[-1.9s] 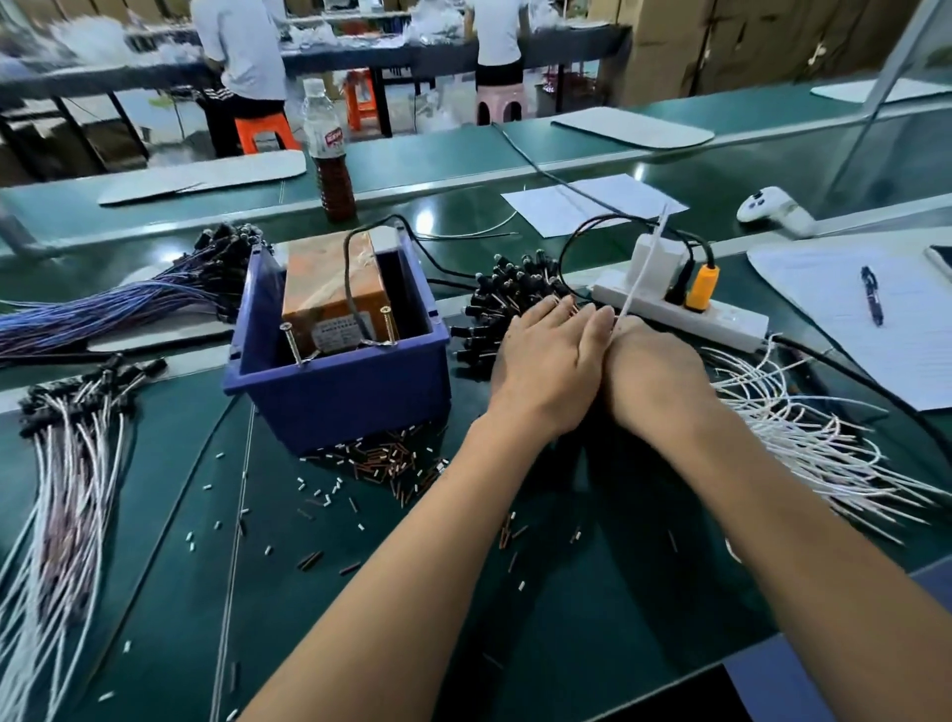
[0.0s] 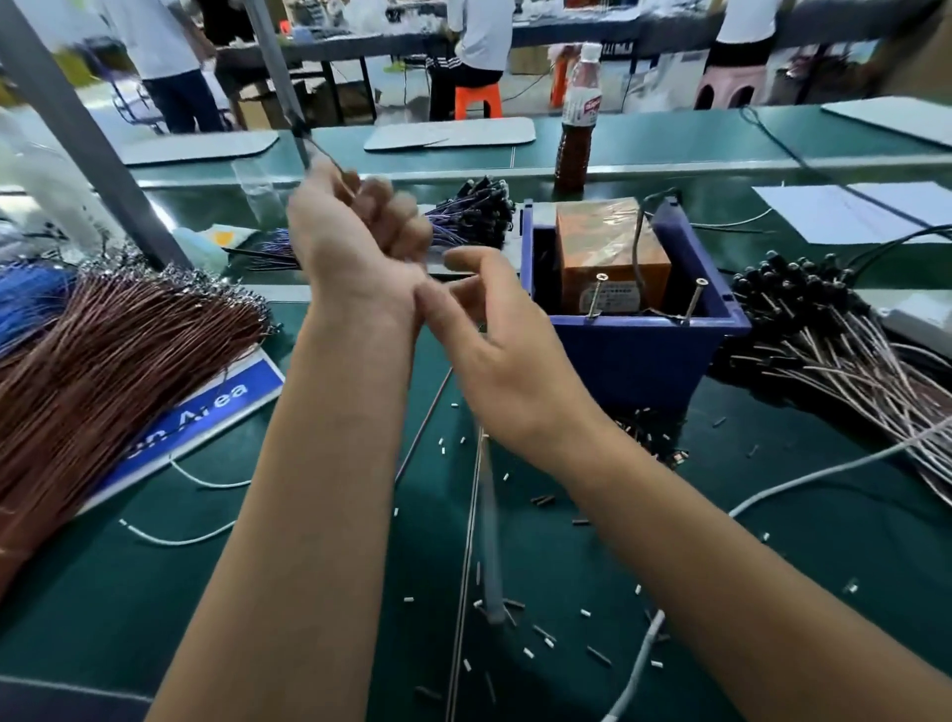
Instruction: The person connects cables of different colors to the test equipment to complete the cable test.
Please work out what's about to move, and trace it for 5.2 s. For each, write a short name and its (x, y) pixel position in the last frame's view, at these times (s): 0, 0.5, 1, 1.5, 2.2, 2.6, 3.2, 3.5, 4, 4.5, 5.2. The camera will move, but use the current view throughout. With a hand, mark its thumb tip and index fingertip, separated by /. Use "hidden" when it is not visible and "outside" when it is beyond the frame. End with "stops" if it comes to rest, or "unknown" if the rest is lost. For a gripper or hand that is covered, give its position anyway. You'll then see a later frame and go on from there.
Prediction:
white and brown cable with black lamp socket: (469, 350) (541, 287) (585, 315) (625, 373) (636, 419) (632, 434) (652, 422) (638, 510) (609, 526) (602, 551) (651, 503)
right hand: (421, 292)/(440, 273) (606, 261)/(597, 289) (645, 308)/(616, 331) (655, 353)/(644, 363) (650, 378)/(663, 395) (687, 398)/(675, 396) (819, 413)/(758, 386) (683, 421)/(663, 452) (626, 441)/(613, 477) (677, 355)/(662, 378) (662, 370)/(610, 389)

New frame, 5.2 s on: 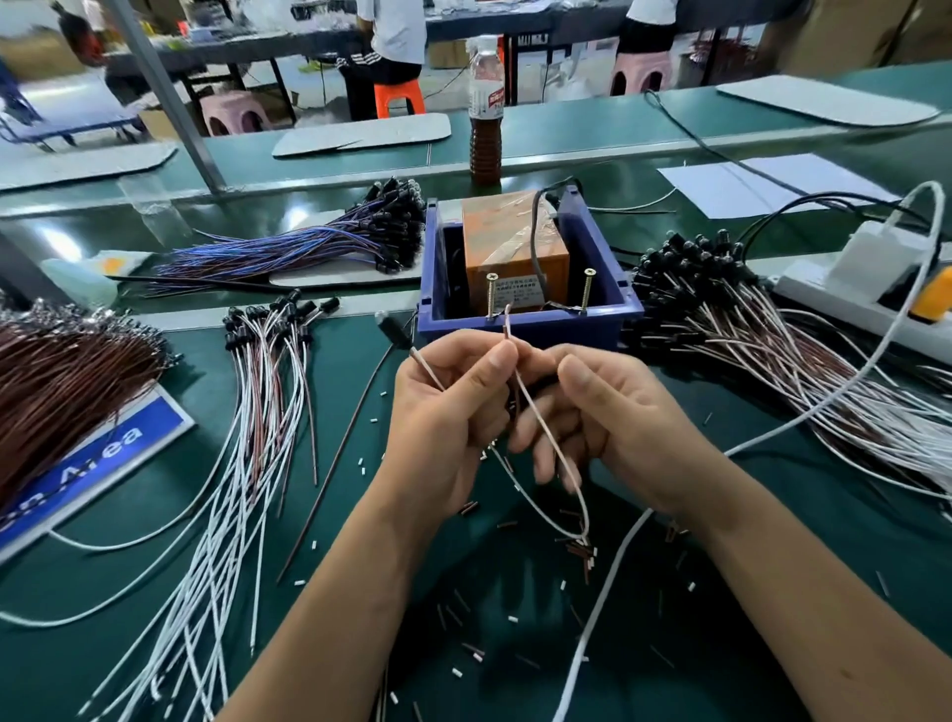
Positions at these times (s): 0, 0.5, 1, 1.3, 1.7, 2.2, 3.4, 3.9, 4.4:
white and brown cable with black lamp socket: (558, 499) (553, 472) (550, 459) (549, 455) (547, 464) (545, 464) (873, 310) (923, 395) hidden
left hand: (516, 358)/(534, 370) (520, 354)/(536, 355) (468, 327)/(468, 328) (480, 324)/(478, 329) (478, 324)/(482, 329) (477, 325)/(481, 329) (890, 212)/outside (911, 297)/(889, 400) (887, 260)/(878, 268)
right hand: (554, 365)/(514, 387) (589, 341)/(578, 346) (622, 339)/(599, 317) (629, 333)/(613, 308) (616, 345)/(599, 297) (618, 346)/(600, 298) outside outside (810, 342)/(802, 337)

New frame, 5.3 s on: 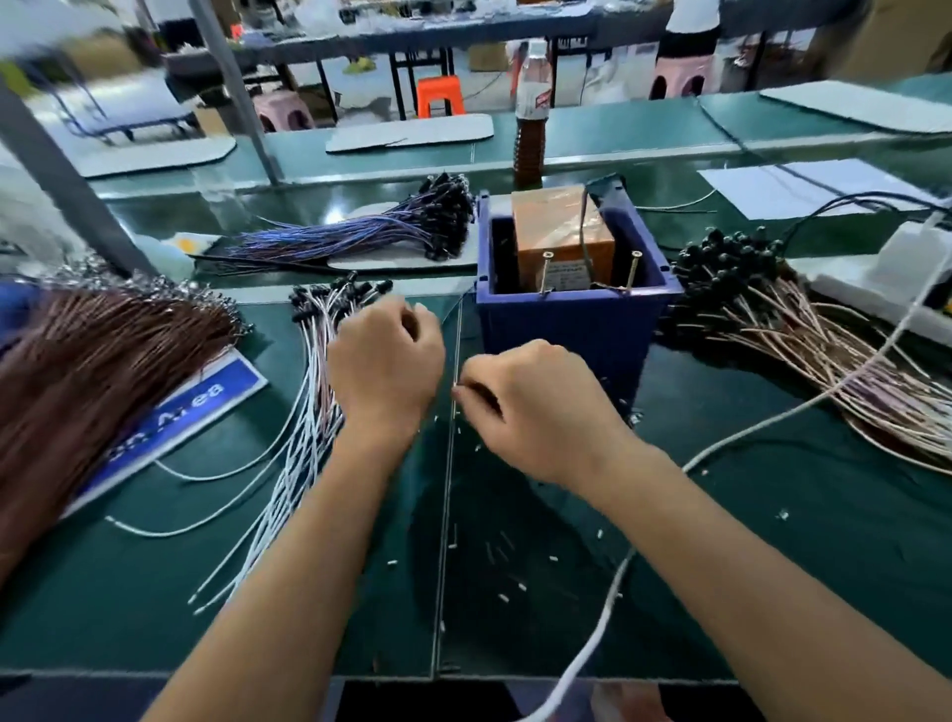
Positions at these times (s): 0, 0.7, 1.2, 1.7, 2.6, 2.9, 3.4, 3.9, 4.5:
white and brown cable with black lamp socket: hidden (323, 352) (439, 182) (529, 282) (578, 365) (582, 341) (600, 356) (530, 554) (536, 555)
left hand: (411, 305)/(411, 340) (290, 278)/(295, 287) outside (372, 166)/(402, 231) (555, 381)/(553, 380) (553, 367)/(552, 374) (530, 331)/(537, 341) (567, 361)/(574, 369) (575, 368)/(581, 381)
right hand: (456, 382)/(480, 402) (390, 387)/(392, 394) (437, 193)/(407, 234) (594, 253)/(598, 275) (598, 336)/(604, 345) (626, 351)/(633, 342) (880, 250)/(744, 269) (533, 393)/(553, 474) (538, 393)/(551, 469)

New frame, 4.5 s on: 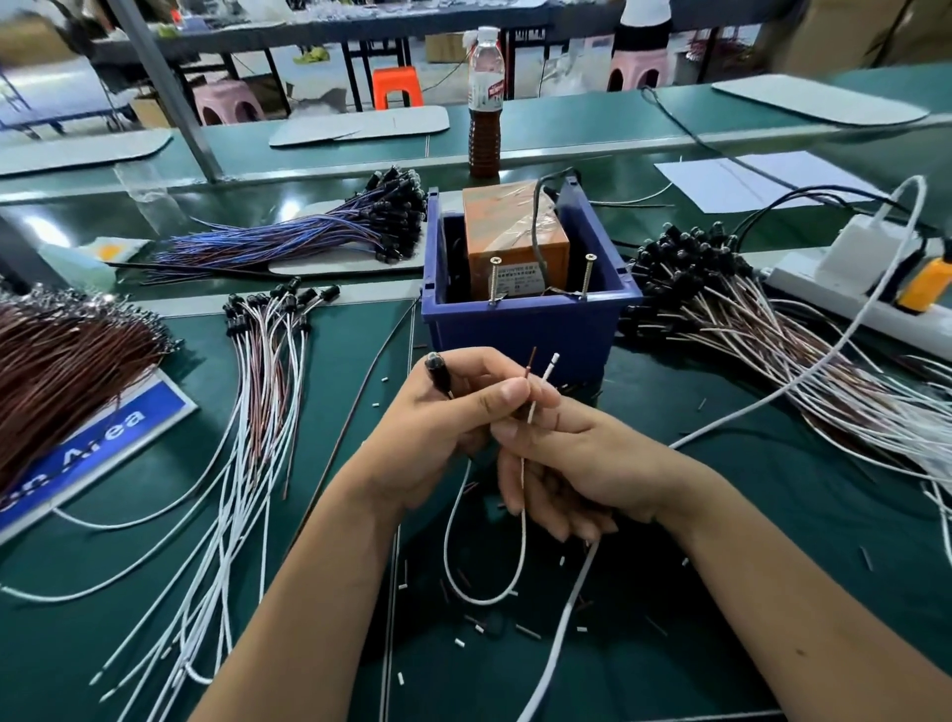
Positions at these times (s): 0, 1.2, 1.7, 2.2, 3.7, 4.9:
white and brown cable with black lamp socket: (491, 598) (527, 568) (543, 488) (542, 484) (867, 367) hidden
left hand: (527, 384)/(535, 398) (512, 357)/(522, 363) (475, 316)/(475, 313) (477, 308)/(489, 311) outside/(951, 285) (886, 212)/(878, 246)
right hand: (489, 414)/(507, 496) (531, 386)/(534, 397) (627, 329)/(626, 290) (628, 317)/(618, 286) outside (787, 295)/(789, 284)

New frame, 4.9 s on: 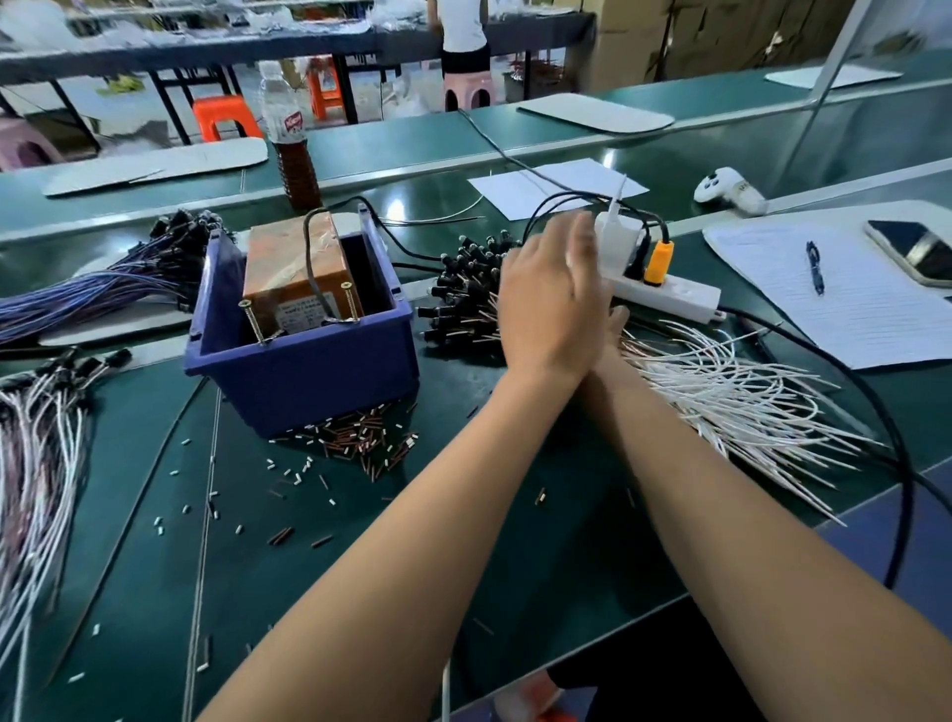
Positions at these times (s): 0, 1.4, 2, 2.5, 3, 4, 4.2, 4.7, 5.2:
white and brown cable with black lamp socket: hidden hidden (34, 466) outside (201, 370) (351, 392) (358, 394) (354, 405) (345, 426)
left hand: (573, 216)/(590, 241) (45, 439)/(16, 436) (14, 392)/(18, 392) unknown
right hand: (551, 288)/(560, 277) (74, 484)/(57, 492) (109, 447)/(107, 461) outside (295, 321)/(289, 314) (366, 391)/(361, 386) (363, 398)/(358, 385) (360, 395)/(357, 394) (384, 362)/(391, 367)

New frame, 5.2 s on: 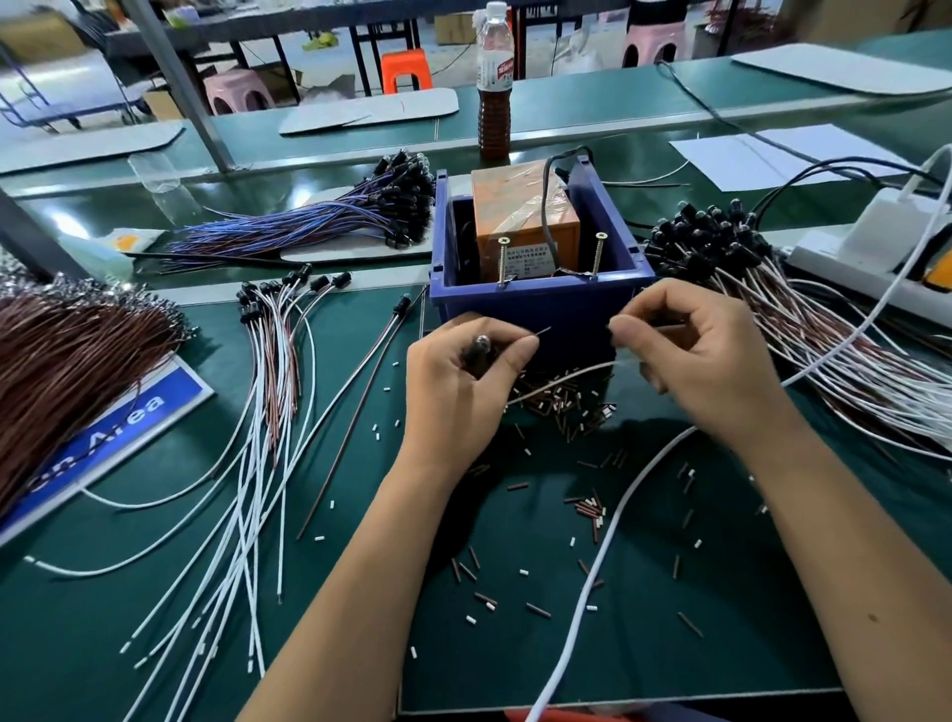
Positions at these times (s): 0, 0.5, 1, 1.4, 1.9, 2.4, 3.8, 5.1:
white and brown cable with black lamp socket: (558, 381) (568, 398) (552, 464) (552, 530) (539, 553) (528, 570) (552, 493) (547, 491)
left hand: (529, 343)/(527, 350) (530, 341)/(529, 337) (538, 336)/(550, 335) (562, 349)/(587, 353) (556, 345)/(579, 365) (564, 362)/(577, 376) (481, 305)/(487, 293) (485, 290)/(492, 284)
right hand: (613, 324)/(619, 331) (626, 400)/(597, 400) (583, 362)/(567, 405) (542, 436)/(569, 477) (628, 314)/(614, 326) (582, 349)/(584, 372) (643, 274)/(631, 270) (623, 283)/(614, 277)

